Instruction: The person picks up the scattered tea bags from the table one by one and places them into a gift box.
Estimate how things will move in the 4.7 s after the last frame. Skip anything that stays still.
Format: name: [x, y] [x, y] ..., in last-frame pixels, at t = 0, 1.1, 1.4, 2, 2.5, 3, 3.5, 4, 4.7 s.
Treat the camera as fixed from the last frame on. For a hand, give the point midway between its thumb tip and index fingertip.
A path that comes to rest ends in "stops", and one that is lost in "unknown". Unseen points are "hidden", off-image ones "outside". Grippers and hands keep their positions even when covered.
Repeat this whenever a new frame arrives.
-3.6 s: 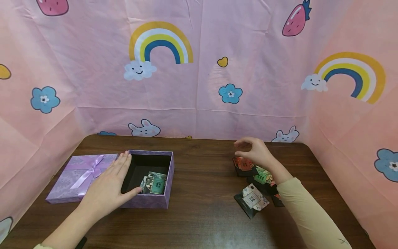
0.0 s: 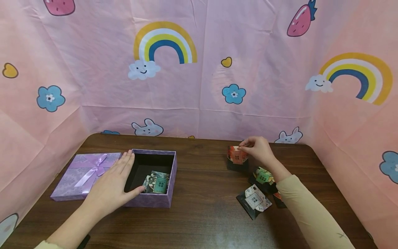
reddish-orange tea bag: [238, 157] [202, 149] [193, 145] [167, 148] [157, 163] [157, 175] [156, 181] stops
right hand: [233, 148] [201, 139] [192, 135] [168, 138] [157, 152] [157, 165] [157, 170] [158, 167] [187, 155]

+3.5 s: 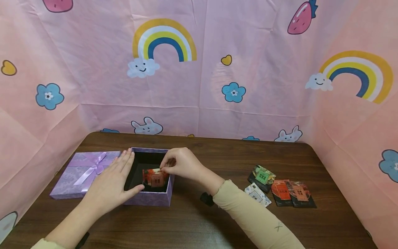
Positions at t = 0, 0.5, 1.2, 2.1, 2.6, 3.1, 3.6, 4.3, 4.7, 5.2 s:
right hand: [156, 169] [157, 165] [186, 154] [230, 163] [246, 174] [254, 187] [253, 192] [250, 195] stops

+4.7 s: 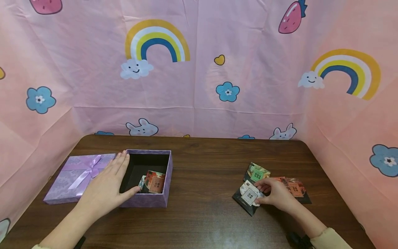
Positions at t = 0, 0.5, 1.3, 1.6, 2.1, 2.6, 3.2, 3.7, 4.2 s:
white tea bag: [248, 197] [248, 197] [237, 172] [227, 161] [204, 147] [176, 142] [152, 155] [148, 173] [151, 180]
right hand: [247, 194] [249, 194] [242, 167] [231, 155] [207, 139] [180, 132] [154, 145] [148, 161] [150, 168]

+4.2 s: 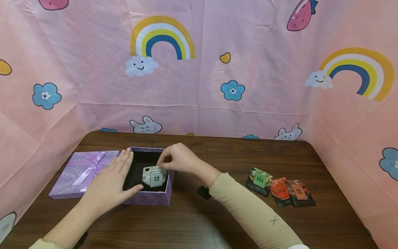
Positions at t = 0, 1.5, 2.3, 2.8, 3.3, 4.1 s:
right hand: [153, 166] [165, 159] [207, 152] [234, 152] [253, 160] [260, 170]

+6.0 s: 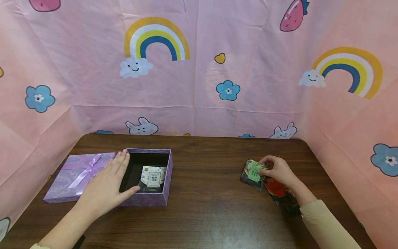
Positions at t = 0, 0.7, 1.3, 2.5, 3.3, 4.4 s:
green tea bag: [253, 174] [240, 157] [211, 147] [157, 154] [149, 171] [152, 179]
right hand: [252, 168] [239, 150] [211, 136] [157, 142] [147, 159] [149, 164]

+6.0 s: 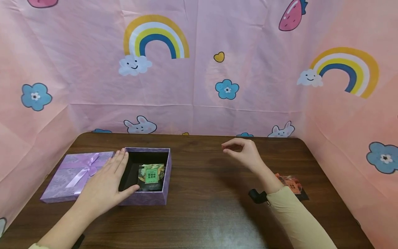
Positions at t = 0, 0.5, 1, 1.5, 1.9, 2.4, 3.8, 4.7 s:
brownish-orange tea bag: [294, 187] [294, 187] [294, 187] [294, 187] [294, 187] [294, 187] [291, 185] [265, 164]
right hand: [216, 149] [247, 153] [268, 160] [284, 170] [288, 175] [287, 179] [288, 178] [266, 155]

